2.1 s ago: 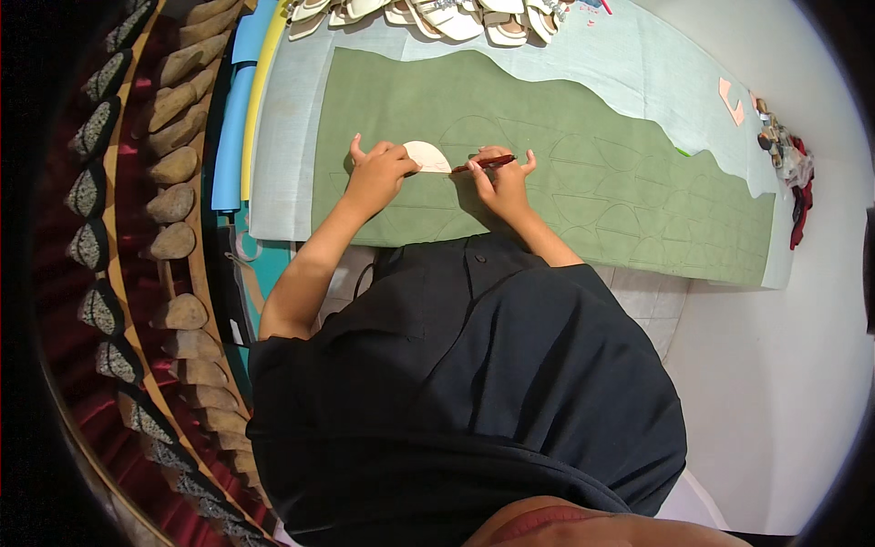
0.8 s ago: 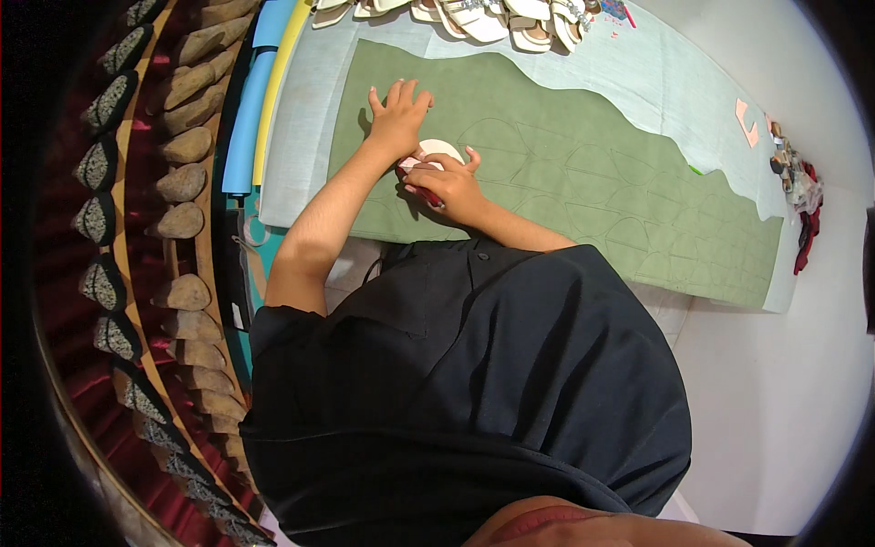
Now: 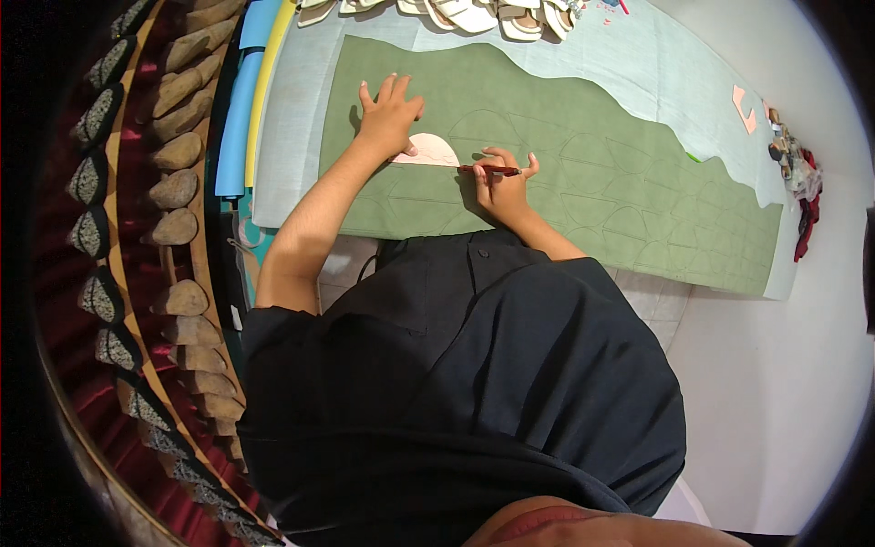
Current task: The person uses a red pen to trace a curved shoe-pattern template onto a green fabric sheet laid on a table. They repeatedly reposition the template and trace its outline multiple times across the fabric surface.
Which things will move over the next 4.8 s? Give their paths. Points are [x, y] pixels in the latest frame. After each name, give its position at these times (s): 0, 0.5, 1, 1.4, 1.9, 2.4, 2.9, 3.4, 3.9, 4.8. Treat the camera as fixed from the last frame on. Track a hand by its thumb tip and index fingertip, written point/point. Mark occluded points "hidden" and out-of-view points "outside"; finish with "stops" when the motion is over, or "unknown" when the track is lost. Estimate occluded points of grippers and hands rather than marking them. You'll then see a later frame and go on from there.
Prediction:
red pen: [491, 170] [500, 160] [474, 99] [477, 105] [478, 106] [467, 111] [469, 113] [468, 114] [476, 111] [438, 80]
pale pink semicircular pattern template: [428, 150] [429, 150] [429, 152] [426, 114] [432, 117] [427, 116] [429, 116] [429, 115] [431, 115] [418, 115]
left hand: [408, 151]/[414, 115] [411, 155]/[420, 130] [419, 155]/[413, 138] [415, 131]/[420, 110] [432, 124]/[430, 98] [412, 109]/[404, 87] [418, 117]/[407, 92] [417, 118]/[407, 94] [416, 118]/[409, 101] [443, 150]/[433, 130]
right hand: [473, 169]/[473, 170] [483, 155]/[482, 148] [467, 107]/[462, 92] [469, 105]/[469, 95] [472, 105]/[470, 95] [450, 126]/[456, 104] [454, 124]/[457, 105] [455, 125]/[457, 106] [464, 119]/[462, 106] [424, 84]/[430, 80]

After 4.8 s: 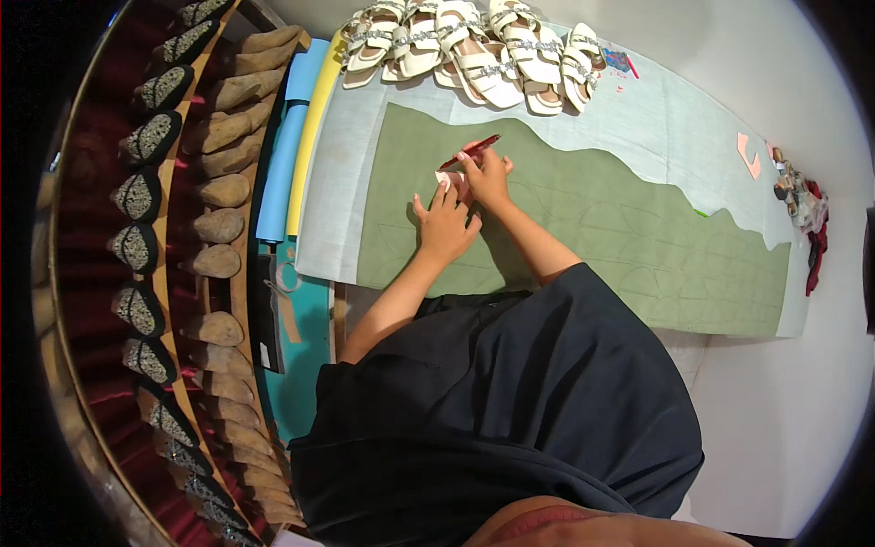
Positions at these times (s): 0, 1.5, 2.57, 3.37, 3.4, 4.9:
red pen: [470, 152] [523, 169] [429, 209] [484, 218] [488, 216] [519, 183]
pale pink semicircular pattern template: [453, 183] [467, 185] [463, 183] [468, 185] [468, 185] [410, 195]
left hand: [475, 217]/[465, 198] [455, 201]/[469, 188] [443, 178]/[488, 118] [448, 186]/[496, 122] [448, 186]/[496, 122] [402, 196]/[399, 192]
right hand: [459, 156]/[463, 151] [512, 174]/[516, 171] [433, 205]/[429, 197] [477, 221]/[473, 214] [481, 217]/[476, 212] [511, 184]/[512, 175]

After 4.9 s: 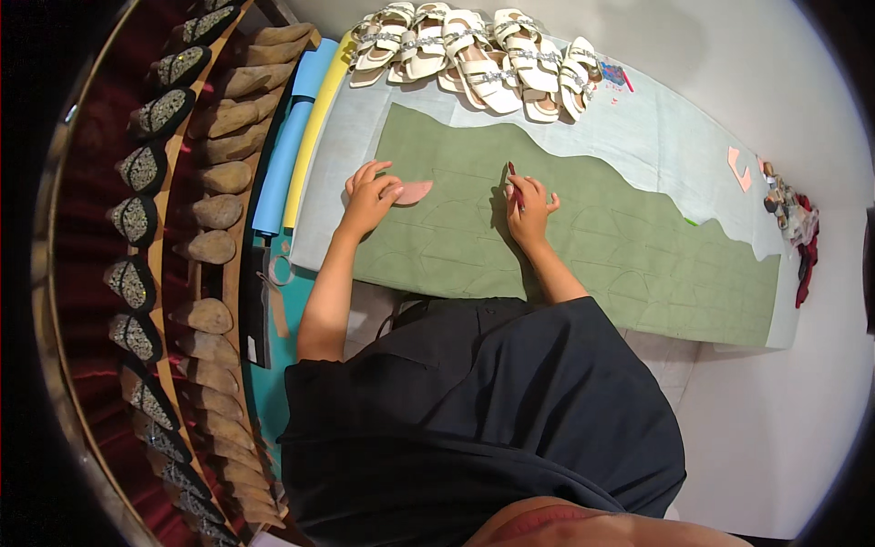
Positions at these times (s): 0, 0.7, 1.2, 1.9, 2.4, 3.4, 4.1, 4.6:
red pen: [515, 187] [512, 187] [462, 188] [453, 191] stops
left hand: [402, 193]/[398, 189] [409, 198]/[405, 176] [383, 213]/[369, 187] [387, 212]/[384, 189] [384, 215]/[387, 195] [396, 218]/[383, 193] stops
right hand: [508, 188]/[509, 179] [504, 192]/[504, 178] [451, 200]/[447, 190] [439, 205]/[442, 194] [436, 205]/[439, 195] [444, 208]/[438, 191] stops

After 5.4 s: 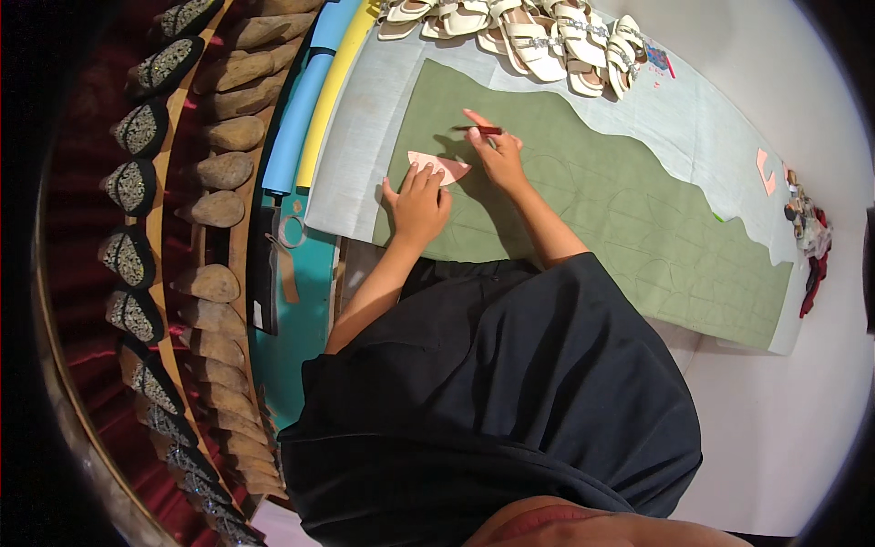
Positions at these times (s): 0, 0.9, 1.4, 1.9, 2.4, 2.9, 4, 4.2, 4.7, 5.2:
red pen: [479, 130] [437, 136] [438, 136] [468, 139] [503, 146] [413, 187] [456, 178] [471, 170] [498, 148] [504, 144]
left hand: [441, 192]/[440, 174] [445, 195]/[442, 181] [437, 195]/[437, 184] [433, 189]/[445, 171] [427, 175]/[443, 169] [417, 156]/[453, 105] [421, 164]/[456, 106] [420, 164]/[455, 106] [421, 163]/[453, 109] [423, 165]/[440, 130]
right hand: [469, 134]/[461, 129] [430, 139]/[430, 139] [432, 139]/[430, 138] [460, 142]/[460, 140] [491, 150]/[490, 150] [416, 192]/[408, 183] [452, 184]/[449, 182] [466, 176]/[464, 175] [494, 152]/[489, 150] [496, 147]/[495, 146]

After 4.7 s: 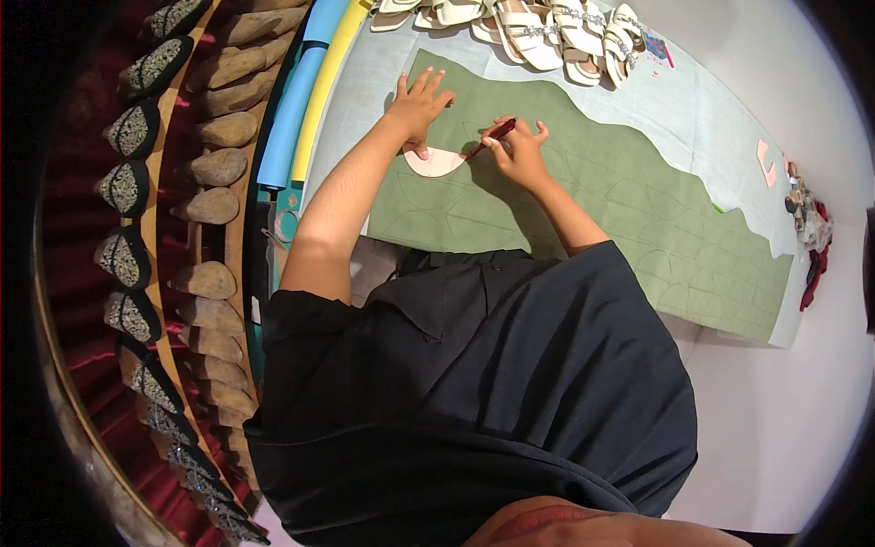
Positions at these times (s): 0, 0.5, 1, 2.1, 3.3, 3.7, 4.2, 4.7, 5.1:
red pen: [492, 138] [498, 134] [504, 16] [517, 117] [502, 126] [501, 125] [501, 124] [468, 133] [466, 132]
pale pink semicircular pattern template: [433, 161] [434, 161] [436, 162] [437, 147] [440, 128] [440, 133] [446, 136] [436, 133] [435, 133]
left hand: [416, 155]/[446, 100] [417, 156]/[433, 122] [418, 160]/[421, 146] [430, 153]/[418, 148] [439, 134]/[437, 108] [438, 141]/[435, 115] [440, 139]/[439, 114] [407, 142]/[413, 127] [408, 142]/[411, 129]
right hand: [488, 142]/[484, 140] [491, 137]/[490, 136] [507, 7]/[495, 11] [512, 134]/[505, 116] [500, 145]/[493, 123] [498, 146]/[492, 124] [497, 144]/[491, 123] [470, 152]/[459, 138] [470, 151]/[459, 138]

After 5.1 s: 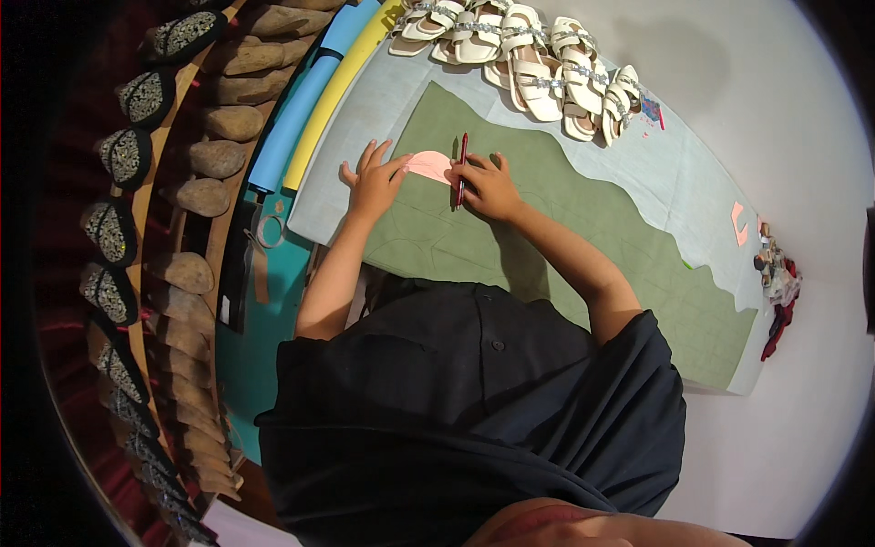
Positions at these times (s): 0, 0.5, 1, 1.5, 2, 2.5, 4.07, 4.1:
red pen: [461, 170] [463, 173] [463, 172] [457, 165] [424, 139] [424, 139] [466, 187] [459, 194]
left hand: [404, 169]/[409, 157] [404, 170]/[409, 157] [404, 174]/[412, 162] [442, 203]/[438, 177] [447, 203]/[440, 178] [445, 201]/[441, 179] [430, 175]/[447, 147] [429, 174]/[449, 142]
right hand: [462, 188]/[453, 174] [463, 191]/[453, 173] [463, 190]/[454, 174] [458, 172]/[450, 156] [417, 144]/[423, 137] [416, 143]/[425, 136] [460, 196]/[459, 185] [454, 199]/[450, 188]

